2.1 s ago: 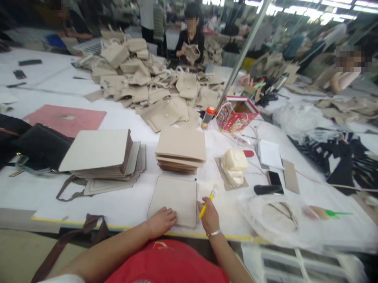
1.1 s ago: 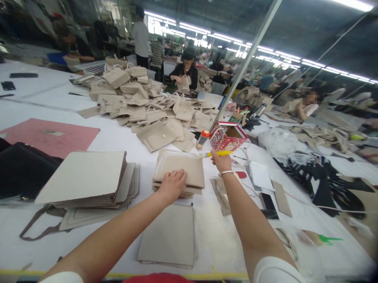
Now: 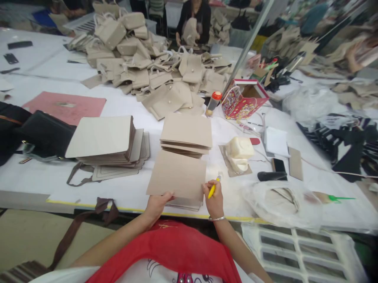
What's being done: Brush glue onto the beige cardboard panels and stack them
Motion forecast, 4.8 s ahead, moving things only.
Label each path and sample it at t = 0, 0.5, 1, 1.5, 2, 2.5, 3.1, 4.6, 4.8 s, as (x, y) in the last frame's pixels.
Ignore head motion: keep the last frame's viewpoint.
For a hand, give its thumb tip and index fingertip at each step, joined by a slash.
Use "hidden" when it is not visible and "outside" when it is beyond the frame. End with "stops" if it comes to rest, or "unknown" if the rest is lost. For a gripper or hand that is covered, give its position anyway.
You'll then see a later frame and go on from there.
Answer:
yellow-handled glue brush: (214, 187) (206, 188) (204, 188) (203, 186) (204, 185) (202, 184) (202, 184) (214, 193) (217, 191)
beige cardboard panel: (177, 176) (178, 180) (178, 180) (177, 181) (178, 182) stops
left hand: (173, 190)/(172, 187) (159, 180)/(159, 185) (160, 182)/(157, 187) (159, 183)/(156, 188) (158, 184)/(157, 184) (160, 184)/(157, 185) (159, 186)/(154, 187) (177, 199)/(181, 192) (177, 199)/(181, 191)
right hand: (205, 184)/(209, 183) (199, 187)/(201, 187) (198, 186)/(200, 186) (196, 186)/(199, 185) (198, 187)/(199, 185) (197, 187)/(198, 184) (195, 187)/(198, 184) (209, 195)/(210, 192) (214, 194)/(213, 191)

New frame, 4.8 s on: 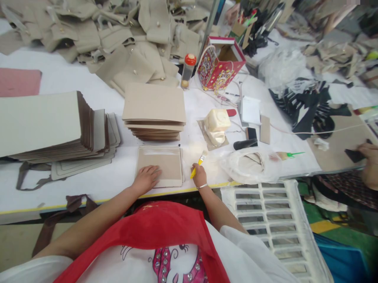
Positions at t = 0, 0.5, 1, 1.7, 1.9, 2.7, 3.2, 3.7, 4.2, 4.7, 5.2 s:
yellow-handled glue brush: (197, 166) (195, 167) (201, 166) (203, 168) (197, 170) (200, 162) (185, 153) stops
pale grey rounded sheet: (39, 123) (39, 123) (39, 123) (39, 123) (39, 123) (39, 123) (39, 123) (39, 123) (39, 123) (39, 123) (32, 117)
narrow whitish strip: hidden hidden hidden hidden hidden (188, 165) (161, 155) (160, 152) (159, 152) (160, 152) (164, 151)
left hand: (157, 181)/(161, 172) (170, 177)/(173, 169) (177, 169)/(182, 160) (178, 168)/(181, 162) (175, 170)/(179, 164) (188, 169)/(183, 170) (144, 155)/(142, 158) (143, 151)/(139, 155) (144, 150)/(139, 156) (141, 151)/(137, 156) (47, 150)/(20, 132)
right hand: (194, 169)/(193, 166) (189, 171)/(190, 166) (193, 168)/(194, 163) (197, 169)/(197, 166) (191, 174)/(191, 170) (190, 165)/(195, 158) (177, 152)/(181, 149) (174, 152)/(177, 148) (174, 152)/(177, 148) (176, 151)/(180, 147) (170, 153)/(175, 147)

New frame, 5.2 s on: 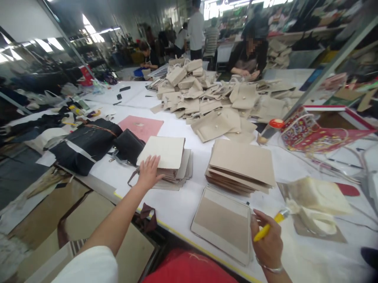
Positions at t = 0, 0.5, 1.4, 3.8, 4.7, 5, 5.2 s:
yellow-handled glue brush: (270, 226) (240, 245) (329, 253) (296, 191) (308, 248) (273, 254) (263, 247)
beige cardboard panel: (242, 160) (242, 160) (242, 160) (242, 160) (236, 200) (224, 220) (222, 219)
pale grey rounded sheet: (162, 152) (187, 205) (216, 241) stops
left hand: (162, 174)/(160, 160) (184, 239)/(193, 236) (222, 247)/(230, 240) (260, 184)/(260, 178) (234, 215)/(228, 200) (204, 211)/(202, 216) (202, 210)/(200, 215)
right hand: (253, 220)/(258, 214) (229, 242)/(233, 232) (313, 240)/(312, 229) (280, 183)/(272, 168) (288, 235)/(297, 236) (261, 246)/(264, 246) (253, 239)/(255, 240)

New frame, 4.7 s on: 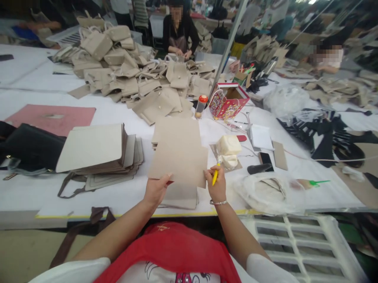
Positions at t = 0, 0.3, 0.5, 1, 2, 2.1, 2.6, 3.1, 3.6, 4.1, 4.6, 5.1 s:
yellow-handled glue brush: (216, 175) (205, 189) (201, 189) (198, 188) (200, 186) (199, 187) (198, 185) (198, 185) (197, 185) (196, 186) (196, 185) (200, 183)
beige cardboard panel: (178, 164) (175, 183) stops
left hand: (169, 173)/(166, 164) (155, 184)/(155, 188) (156, 184)/(155, 188) (156, 181)/(154, 187) (158, 182)/(154, 188) (158, 182)/(154, 188) (157, 183)/(153, 186) (156, 184)/(153, 186) (156, 184)/(152, 188) (157, 184)/(151, 187) (158, 184)/(151, 187) (159, 182)/(164, 179)
right hand: (207, 172)/(212, 170) (198, 188)/(201, 187) (195, 187)/(197, 187) (193, 187)/(195, 186) (195, 186)/(196, 185) (195, 186)/(196, 185) (192, 186)/(195, 184) (191, 186)/(195, 184) (192, 187)/(194, 185) (191, 187)/(193, 186) (191, 187)/(193, 186) (192, 187)/(198, 183)

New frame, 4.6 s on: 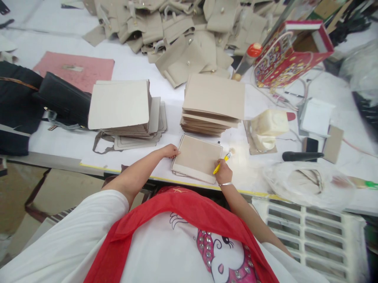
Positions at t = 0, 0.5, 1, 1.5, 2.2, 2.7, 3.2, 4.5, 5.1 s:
yellow-handled glue brush: (222, 163) (228, 161) (227, 166) (207, 144) (226, 156) (242, 168) (248, 170) (224, 145) (224, 145)
left hand: (183, 155)/(176, 157) (185, 153)/(189, 152) (193, 172)/(194, 155) (194, 180)/(205, 167) (198, 181)/(207, 168) (201, 182)/(207, 166) (207, 177)/(209, 161) (190, 141)/(185, 148) (188, 142)/(184, 147)
right hand: (216, 164)/(218, 163) (218, 163)/(225, 161) (219, 166)/(221, 161) (205, 142)/(204, 143) (226, 151)/(218, 149) (234, 166)/(233, 161) (245, 171)/(242, 167) (217, 146)/(221, 143) (217, 145)/(221, 142)

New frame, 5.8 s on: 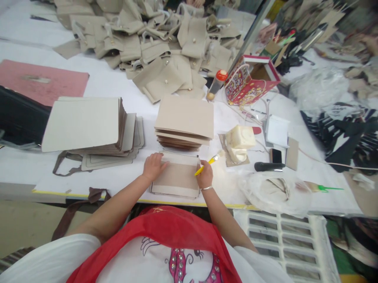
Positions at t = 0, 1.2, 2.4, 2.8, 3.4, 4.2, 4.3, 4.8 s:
yellow-handled glue brush: (205, 165) (262, 185) hidden (229, 107) (191, 87) (245, 123) (204, 103) (227, 97)
pale grey rounded sheet: (83, 123) (160, 181) (178, 179) stops
left hand: (168, 163)/(164, 157) (163, 207)/(176, 204) (190, 173)/(195, 163) (195, 148)/(197, 129) (191, 148)/(195, 130) (191, 135)/(193, 132) (192, 137)/(193, 133) (190, 132)/(192, 130)
right hand: (197, 165)/(199, 161) (263, 180)/(254, 177) unknown

